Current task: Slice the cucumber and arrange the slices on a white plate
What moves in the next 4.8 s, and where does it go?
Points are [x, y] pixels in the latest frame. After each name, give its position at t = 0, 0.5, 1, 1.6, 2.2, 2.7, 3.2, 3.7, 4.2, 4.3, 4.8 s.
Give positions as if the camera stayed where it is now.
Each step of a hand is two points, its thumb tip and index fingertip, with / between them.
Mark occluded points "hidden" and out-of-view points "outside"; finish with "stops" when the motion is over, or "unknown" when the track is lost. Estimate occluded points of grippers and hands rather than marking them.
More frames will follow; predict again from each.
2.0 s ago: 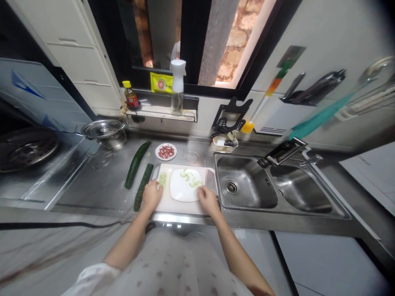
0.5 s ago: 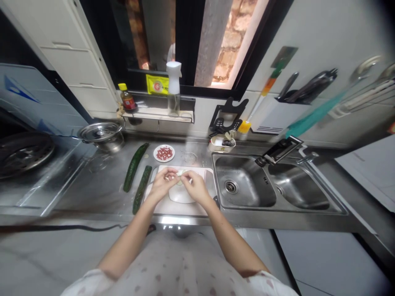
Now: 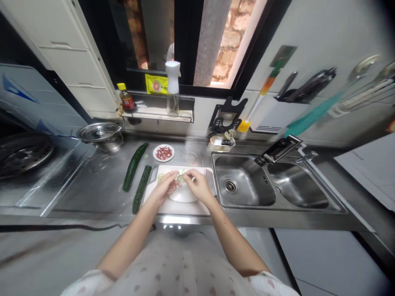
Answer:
thin cucumber slice: [180, 178] [182, 176] [179, 174] [182, 173] [184, 179] [184, 185] [183, 191] stops
left hand: [179, 173]/[180, 173] [180, 175]/[178, 167] [182, 175]/[179, 164] [184, 176]/[181, 164] [183, 180]/[183, 172] [181, 187]/[183, 181] [179, 190]/[183, 185] [180, 192]/[181, 188] stops
right hand: [185, 175]/[183, 177] [184, 177]/[182, 179] [184, 177]/[183, 181] [186, 177]/[186, 182] [187, 181]/[186, 186] [187, 189]/[185, 192] [187, 194]/[186, 196] [186, 195]/[185, 195] stops

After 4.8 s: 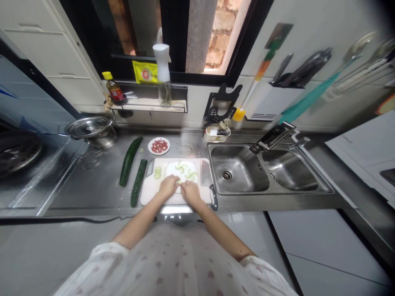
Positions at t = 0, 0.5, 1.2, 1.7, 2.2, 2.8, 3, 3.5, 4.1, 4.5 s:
thin cucumber slice: hidden hidden [158, 175] [158, 175] [158, 175] [157, 174] [158, 173] [165, 170] [176, 167] [176, 168]
left hand: [178, 183]/[179, 180] [178, 183]/[179, 180] [178, 183]/[179, 181] [178, 183]/[179, 182] [157, 176]/[155, 174] [155, 176]/[155, 175] [156, 175]/[156, 174] [164, 168]/[162, 168] [173, 167]/[171, 166] [175, 167]/[173, 167]
right hand: [182, 187]/[182, 187] [182, 187]/[181, 187] [182, 187]/[180, 186] [182, 186]/[180, 184] [186, 182]/[184, 185] [187, 183]/[184, 186] [187, 183]/[185, 187] [185, 176]/[183, 176] [178, 168]/[176, 164] [179, 166]/[178, 168]

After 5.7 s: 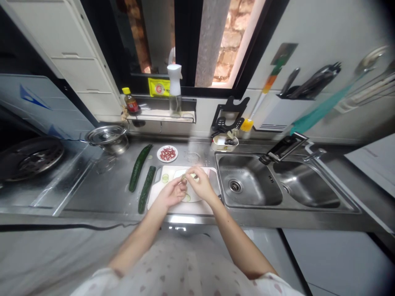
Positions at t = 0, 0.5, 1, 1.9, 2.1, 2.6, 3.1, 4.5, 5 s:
thin cucumber slice: [185, 177] [186, 176] [185, 175] [186, 191] [186, 191] [186, 191] [186, 192] stops
left hand: [184, 177]/[184, 178] [183, 178]/[180, 169] [182, 175]/[177, 167] [182, 193]/[184, 190] [183, 194]/[184, 190] [182, 192]/[183, 190] [182, 199]/[187, 198] stops
right hand: [188, 174]/[187, 177] [189, 174]/[189, 177] [188, 170]/[188, 172] [191, 190]/[190, 192] [191, 190]/[190, 192] [191, 191]/[190, 192] [191, 191]/[191, 192] stops

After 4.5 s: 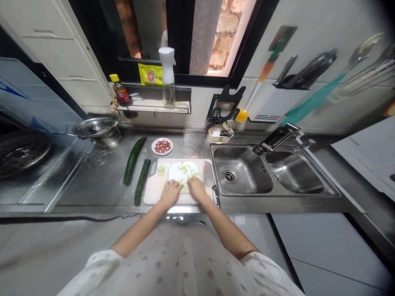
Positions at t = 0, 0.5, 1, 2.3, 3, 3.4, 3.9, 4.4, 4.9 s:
thin cucumber slice: [160, 172] [160, 172] [160, 172] [160, 172] [161, 170] [173, 172] [175, 171] [176, 174] [174, 175]
left hand: [179, 190]/[183, 187] [180, 190]/[183, 188] [179, 190]/[182, 188] [160, 172]/[159, 171] [162, 171]/[161, 170] [172, 172]/[170, 170] [173, 171]/[171, 168] [174, 171]/[177, 175] [174, 172]/[173, 168]
right hand: [189, 183]/[189, 184] [190, 184]/[189, 185] [190, 184]/[189, 185] [197, 185]/[194, 185] [194, 185]/[192, 187] [184, 172]/[182, 172] [178, 170]/[178, 172] [179, 172]/[178, 174] [177, 173]/[176, 175]

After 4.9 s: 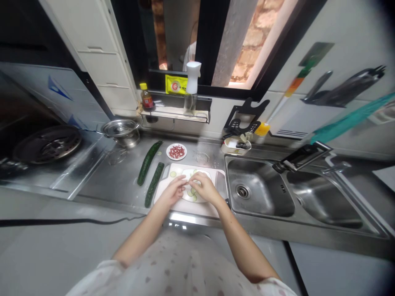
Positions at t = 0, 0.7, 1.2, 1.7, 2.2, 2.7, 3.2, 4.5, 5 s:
left hand: [187, 180]/[186, 176] [189, 181]/[184, 168] [188, 179]/[187, 168] [185, 178]/[185, 169] [181, 178]/[185, 172] [181, 178]/[185, 172] [179, 178]/[181, 174] [182, 178]/[184, 176] [184, 179]/[185, 176]

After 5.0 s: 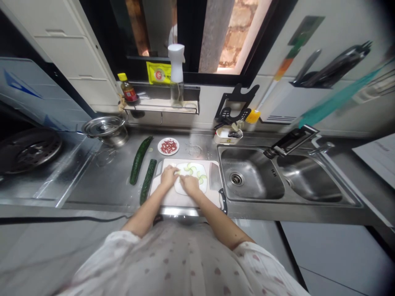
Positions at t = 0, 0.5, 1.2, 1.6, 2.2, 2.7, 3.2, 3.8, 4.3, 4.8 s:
thin cucumber slice: hidden hidden hidden hidden [167, 169] [170, 168] [180, 166] [181, 169] stops
left hand: [178, 173]/[179, 170] [178, 174]/[178, 170] [178, 174]/[179, 171] [169, 171]/[168, 166] [167, 170]/[166, 169] [169, 168]/[167, 167] [178, 168]/[176, 166] [175, 162]/[185, 170] [181, 168]/[181, 161] [179, 169]/[175, 157]
right hand: [181, 179]/[182, 179] [181, 179]/[182, 180] [181, 178]/[182, 179] [186, 175]/[185, 173] [201, 184]/[198, 184] [198, 184]/[195, 183] [185, 166]/[184, 161] [185, 164]/[185, 166] [186, 166]/[185, 168] [186, 167]/[185, 170]

